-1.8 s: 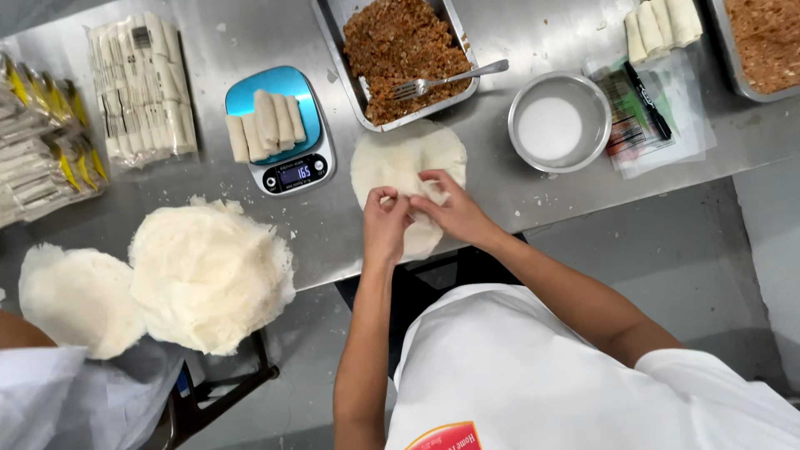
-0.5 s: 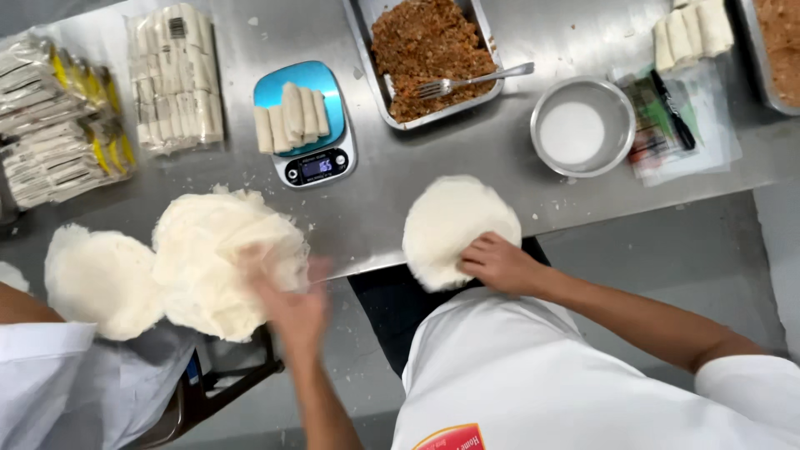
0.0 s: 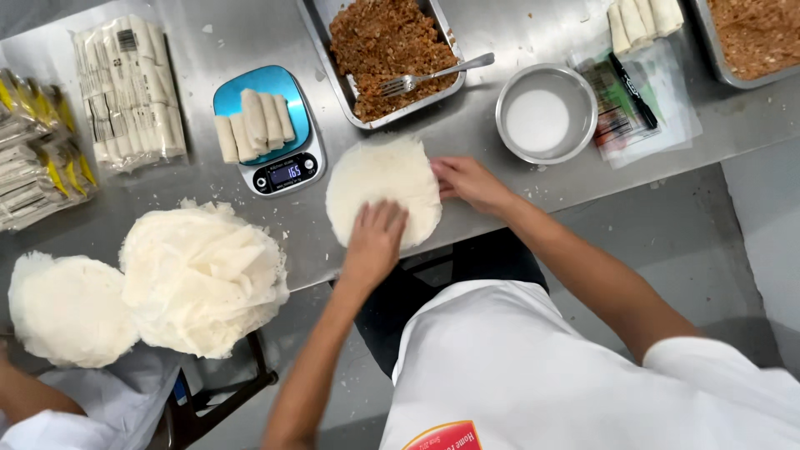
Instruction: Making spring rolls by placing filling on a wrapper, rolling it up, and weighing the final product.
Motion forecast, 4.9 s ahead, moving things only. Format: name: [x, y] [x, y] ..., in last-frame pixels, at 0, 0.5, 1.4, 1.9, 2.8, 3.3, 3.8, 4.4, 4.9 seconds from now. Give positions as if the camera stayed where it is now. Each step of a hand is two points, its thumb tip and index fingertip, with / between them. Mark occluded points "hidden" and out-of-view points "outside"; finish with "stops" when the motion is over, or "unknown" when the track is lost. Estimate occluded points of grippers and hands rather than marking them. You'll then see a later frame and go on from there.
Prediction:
thin stack of round wrappers: [382, 194] [375, 195] [325, 230] [302, 239] [385, 205] [384, 203] [386, 202] [394, 202] [409, 202]
spring roll wrapper: hidden hidden [402, 197] [394, 188] [413, 174] stops
left hand: [400, 224]/[405, 204] [408, 203]/[408, 199] [281, 218]/[285, 217] [290, 220]/[288, 208] [412, 204]/[412, 213] [425, 215]/[420, 209] [414, 211]/[416, 210] [406, 220]/[401, 215] [362, 203]/[364, 202]
right hand: [429, 167]/[419, 167] [415, 203]/[412, 191] [424, 155]/[426, 164] [414, 172]/[411, 154] [426, 210]/[416, 197] [430, 205]/[425, 200] [423, 216]/[420, 212] [431, 213]/[430, 211] [446, 167]/[437, 171]

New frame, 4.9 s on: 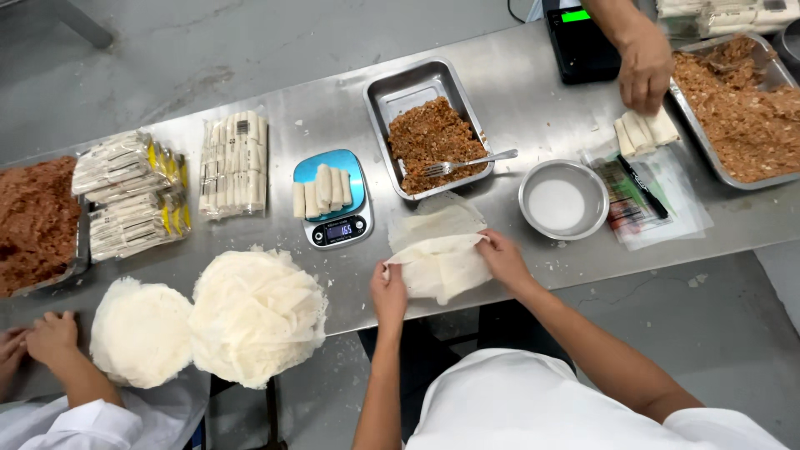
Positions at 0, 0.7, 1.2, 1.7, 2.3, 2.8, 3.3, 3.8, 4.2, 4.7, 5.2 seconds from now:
metal fork: [470, 162] [470, 162] [470, 162] [470, 162] [467, 172] [459, 164] [468, 175] [470, 276] [468, 251] [458, 170] [458, 170]
thin stack of round wrappers: [439, 266] [402, 265] hidden hidden hidden hidden hidden hidden hidden hidden hidden
spring roll wrapper: [438, 221] [438, 221] [430, 236] [442, 221] [441, 257] [441, 257] [441, 257] [441, 257] [435, 258] [431, 251] [435, 246]
left hand: [398, 263]/[400, 263] [389, 258]/[377, 262] [433, 289]/[417, 246] [393, 260]/[403, 252] [416, 240]/[422, 239] [354, 200]/[384, 196] [375, 209]/[393, 205] [404, 263]/[390, 251] [437, 302]/[439, 296] [447, 272]/[445, 273] [438, 285]/[441, 267]
right hand: [473, 238]/[466, 241] [400, 289]/[401, 287] [436, 264]/[435, 261] [479, 257]/[469, 251] [471, 171]/[477, 163] [470, 161]/[464, 163] [482, 177]/[482, 179] [496, 280]/[483, 273] [490, 253]/[479, 251] [442, 243]/[435, 238] [459, 277]/[451, 268]

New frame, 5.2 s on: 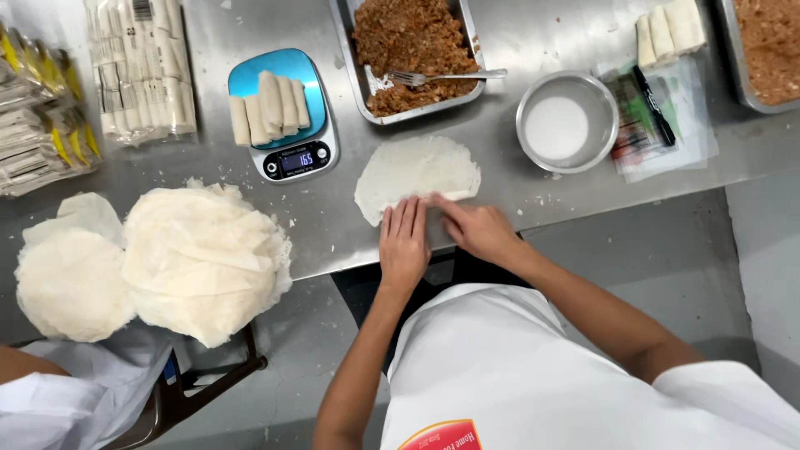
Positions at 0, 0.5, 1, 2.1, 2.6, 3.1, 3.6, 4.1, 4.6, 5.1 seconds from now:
spring roll wrapper: [416, 176] [408, 175] [414, 178] [417, 194] [408, 184] [418, 178] [417, 168] [205, 60] [264, 110] hidden
left hand: [420, 223]/[424, 202] [399, 217]/[404, 198] [412, 208]/[416, 199] [418, 216]/[419, 203] [422, 212]/[424, 199] [420, 199]/[419, 183] [404, 191]/[409, 168] [227, 81]/[214, 79] [192, 157]/[174, 154] [273, 248]/[271, 239]
right hand: [444, 213]/[434, 203] [436, 217]/[418, 206] [430, 202]/[429, 197] [489, 176]/[499, 144] [419, 206]/[403, 180] [434, 190]/[426, 181] [426, 174]/[414, 161] [412, 196]/[401, 193] [416, 199]/[403, 198] [399, 223]/[393, 172]

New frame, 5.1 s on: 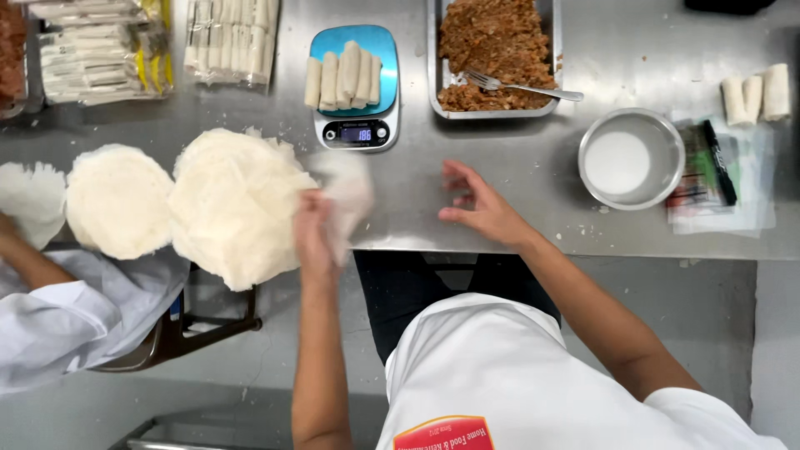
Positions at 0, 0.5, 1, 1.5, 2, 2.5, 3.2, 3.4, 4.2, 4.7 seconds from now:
metal fork: [522, 87] [522, 87] [512, 92] [495, 188] [541, 126] [535, 98] stops
spring roll wrapper: [340, 200] [468, 181] [470, 183] [470, 183] [468, 173] [469, 177] [472, 165] [473, 177] [475, 175] [476, 166]
left hand: [321, 207]/[320, 198] [448, 188]/[428, 170] [417, 111]/[438, 111] [399, 149]/[408, 140] [464, 194]/[461, 190] [446, 198]/[454, 191] [450, 205]/[466, 185] [452, 217]/[468, 184] [460, 195]/[460, 190] [473, 174]/[468, 171]
right hand: [442, 215]/[448, 165] [539, 100]/[560, 89] [547, 88]/[520, 79] [531, 194]/[520, 186] [559, 141]/[555, 133] [487, 198]/[484, 197] [478, 209]/[467, 197] [482, 213]/[473, 204] [483, 200]/[481, 188] [486, 178]/[487, 174]

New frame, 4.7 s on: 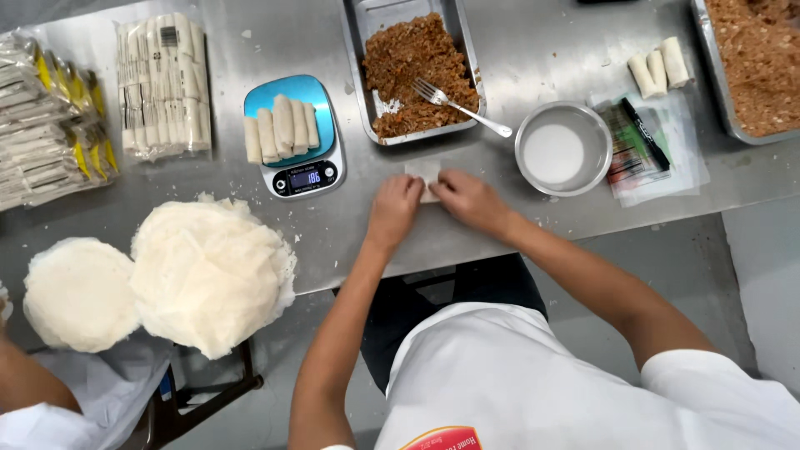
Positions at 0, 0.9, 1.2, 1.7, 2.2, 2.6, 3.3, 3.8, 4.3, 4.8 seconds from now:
metal fork: [462, 109] [462, 109] [462, 109] [462, 109] [462, 109] [462, 109] [462, 109] [462, 109] [471, 83] [447, 114]
spring roll wrapper: [424, 183] [418, 196] [423, 199] [428, 184] [264, 157] [254, 132] stops
spring roll wrapper: hidden hidden hidden hidden hidden hidden [227, 257] [401, 235] [417, 204] [417, 204]
left hand: [423, 191]/[419, 188] [418, 226]/[428, 208] [413, 204]/[414, 199] [414, 190]/[418, 183] [296, 164]/[294, 160] [252, 129]/[252, 132] [252, 268]/[246, 261] [343, 201]/[349, 192] [399, 180]/[401, 167] [373, 147]/[381, 139]
right hand: [437, 192]/[438, 187] [425, 216]/[417, 191] [435, 204]/[438, 197] [438, 184]/[435, 175] [407, 194]/[399, 189] [409, 201]/[400, 196] [412, 202]/[403, 199] [420, 202]/[419, 194] [483, 94]/[476, 94] [457, 120]/[457, 122]

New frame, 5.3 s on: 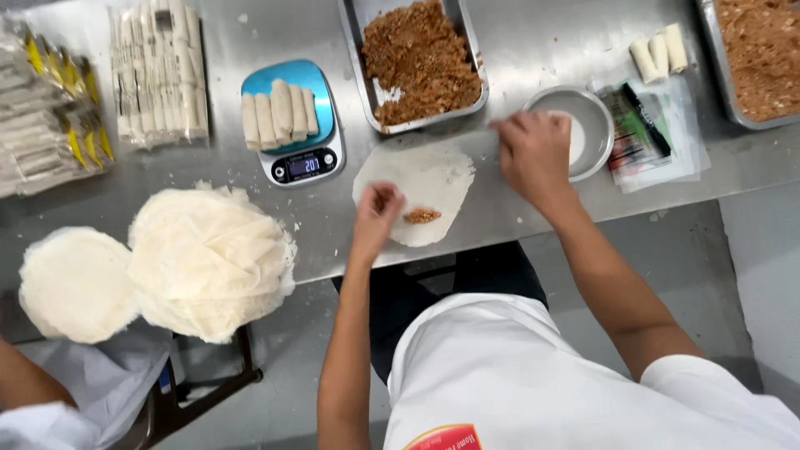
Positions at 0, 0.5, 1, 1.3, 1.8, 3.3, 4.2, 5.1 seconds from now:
metal fork: [482, 131] [476, 155] [449, 94] stops
spring roll wrapper: [416, 191] [413, 188] [412, 176] [411, 177] [393, 176] [424, 182] [422, 188] [279, 140]
left hand: [402, 198]/[395, 189] [421, 253]/[418, 241] [423, 197]/[421, 195] [408, 200]/[413, 195] [384, 215]/[389, 193] [425, 206]/[431, 192] [411, 194]/[410, 190] [304, 147]/[304, 145]
right hand: [501, 141]/[494, 136] [496, 153]/[494, 150] [444, 150]/[442, 142] [436, 193]/[434, 192] [430, 202]/[406, 188] [459, 192]/[459, 170] [433, 192]/[438, 189] [414, 178]/[405, 167]

